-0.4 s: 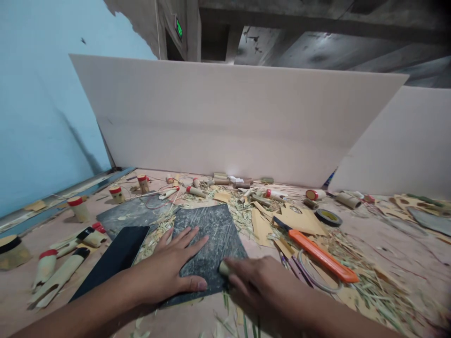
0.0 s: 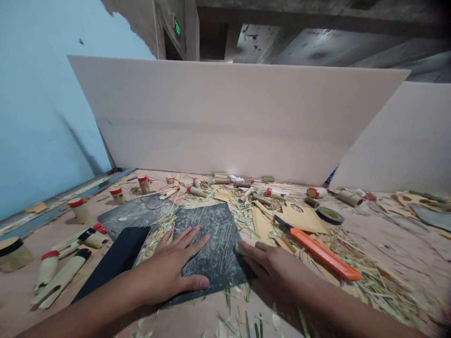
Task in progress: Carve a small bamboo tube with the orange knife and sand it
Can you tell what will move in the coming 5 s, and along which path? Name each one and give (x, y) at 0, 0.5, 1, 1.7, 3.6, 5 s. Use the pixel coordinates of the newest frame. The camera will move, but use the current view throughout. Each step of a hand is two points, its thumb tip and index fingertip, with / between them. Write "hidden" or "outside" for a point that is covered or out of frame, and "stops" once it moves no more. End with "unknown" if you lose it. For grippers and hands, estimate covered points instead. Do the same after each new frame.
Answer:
small pale green bamboo tube: (243, 249) (244, 247) (238, 258) (245, 251) (232, 257) (233, 251)
dark scratched sandpaper sheet: (207, 247) hidden hidden hidden (209, 256) (210, 254)
right hand: (245, 272)/(235, 261) (249, 274)/(242, 272) (242, 266)/(234, 267) (245, 263)/(241, 265) (229, 277)/(224, 276) (232, 266)/(226, 263)

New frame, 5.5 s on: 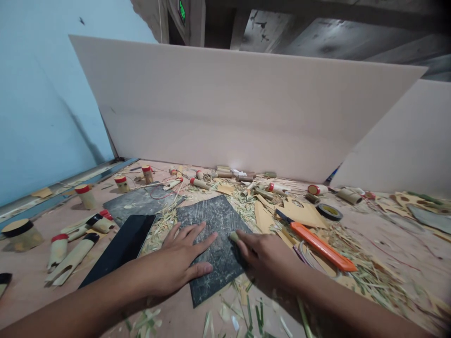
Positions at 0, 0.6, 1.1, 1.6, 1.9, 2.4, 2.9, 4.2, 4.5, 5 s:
small pale green bamboo tube: (236, 239) (213, 269) (247, 223) (241, 249) (244, 251) (243, 249) (239, 252) (256, 248) (247, 239) (239, 256)
left hand: (212, 266)/(216, 236) (210, 278)/(217, 235) (208, 280)/(214, 229) (226, 252)/(226, 250) (227, 253)/(228, 254) (225, 253)/(227, 254) (228, 254)/(227, 256) (217, 281)/(219, 235) (227, 258)/(231, 231) (234, 263)/(241, 248)
right hand: (235, 251)/(230, 250) (229, 270)/(217, 258) (254, 231)/(241, 220) (240, 255)/(232, 256) (240, 260)/(239, 254) (242, 250)/(237, 256) (241, 252)/(236, 264) (256, 254)/(252, 247) (253, 242)/(246, 254) (238, 269)/(237, 264)

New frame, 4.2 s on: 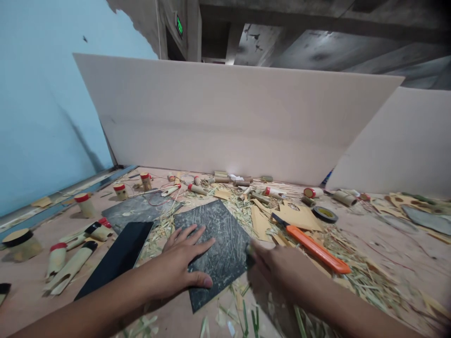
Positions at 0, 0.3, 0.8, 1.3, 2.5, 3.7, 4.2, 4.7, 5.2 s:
small pale green bamboo tube: (252, 252) (241, 242) (233, 259) (224, 245) (205, 239) (208, 235) (212, 237) (206, 245) (204, 248)
orange utility knife: (312, 245) (312, 245) (312, 245) (298, 235) (275, 261) (257, 250) (258, 253) (253, 246) (244, 256)
left hand: (214, 285)/(215, 240) (222, 261)/(226, 236) (228, 266)/(235, 252) (220, 249)/(223, 229) (203, 229)/(204, 228) (210, 229)/(219, 225) (219, 247)/(219, 227) (212, 231)/(215, 234) (228, 266)/(216, 260)
right hand: (252, 258)/(248, 251) (246, 245)/(240, 258) (232, 272)/(232, 267) (281, 221)/(283, 224) (252, 228)/(254, 254) (247, 236)/(245, 250) (247, 233)/(241, 241) (248, 230)/(242, 245) (243, 266)/(237, 247)

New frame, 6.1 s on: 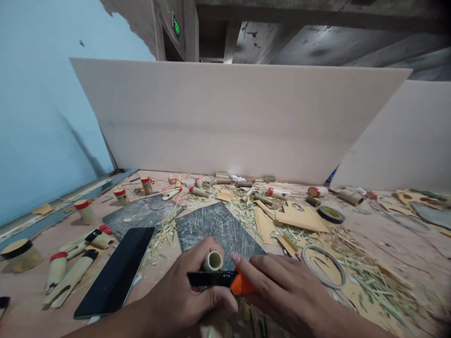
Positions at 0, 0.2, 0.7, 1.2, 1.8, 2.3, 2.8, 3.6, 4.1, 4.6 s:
small pale green bamboo tube: (214, 262) (214, 261) (208, 254) (202, 244) (210, 247) (212, 247) (211, 247) (207, 247) (212, 247) (208, 253)
orange utility knife: (238, 283) (238, 282) (249, 249) (254, 243) (254, 249) (241, 264) (235, 263) (244, 245) (236, 262) (232, 262)
left hand: (240, 300)/(216, 281) (236, 297)/(215, 280) (219, 264)/(219, 253) (214, 252)/(213, 241) (213, 249)/(226, 255) (235, 277)/(223, 265) (235, 265)/(225, 258) (229, 245)/(215, 259) (237, 264)/(233, 260) (230, 252)/(217, 265)
right hand: (254, 291)/(235, 259) (254, 290)/(234, 258) (251, 257)/(239, 229) (250, 252)/(244, 234) (251, 257)/(242, 237) (240, 275)/(232, 241) (234, 275)/(227, 244) (240, 250)/(235, 228) (231, 273)/(224, 247) (231, 265)/(228, 240)

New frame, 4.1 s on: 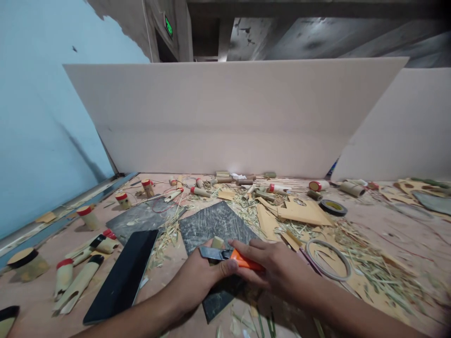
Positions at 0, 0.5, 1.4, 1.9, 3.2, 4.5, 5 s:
orange utility knife: (240, 259) (236, 259) (236, 262) (245, 235) (238, 260) (239, 248) (241, 251)
left hand: (241, 261)/(238, 258) (234, 249)/(222, 263) (241, 262)/(230, 259) (230, 237)/(218, 258) (241, 258)/(236, 259) (236, 247)/(224, 262) (240, 254)/(227, 259)
right hand: (237, 270)/(228, 245) (236, 262)/(232, 238) (233, 272)/(224, 246) (242, 245)/(238, 228) (235, 272)/(225, 246) (238, 253)/(234, 231) (238, 262)/(229, 237)

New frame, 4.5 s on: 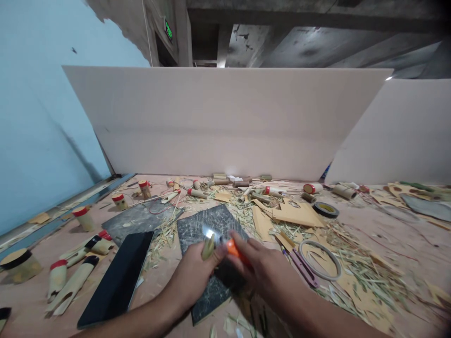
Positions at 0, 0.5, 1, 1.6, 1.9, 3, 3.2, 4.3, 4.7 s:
orange utility knife: (234, 249) (236, 252) (238, 241) (233, 260) (232, 256) (231, 261) (231, 260) (232, 254) (238, 242)
left hand: (231, 247)/(219, 262) (234, 254)/(222, 259) (229, 240)/(213, 255) (236, 261)/(227, 257) (232, 252)/(223, 258) (236, 264)/(230, 255) (236, 260)/(233, 255) (234, 250)/(228, 257) (227, 238)/(213, 256)
right hand: (233, 254)/(230, 232) (233, 262)/(225, 238) (236, 247)/(232, 227) (228, 268)/(222, 246) (229, 264)/(225, 240) (227, 273)/(219, 245) (229, 268)/(223, 244) (229, 266)/(223, 239) (235, 247)/(232, 225)

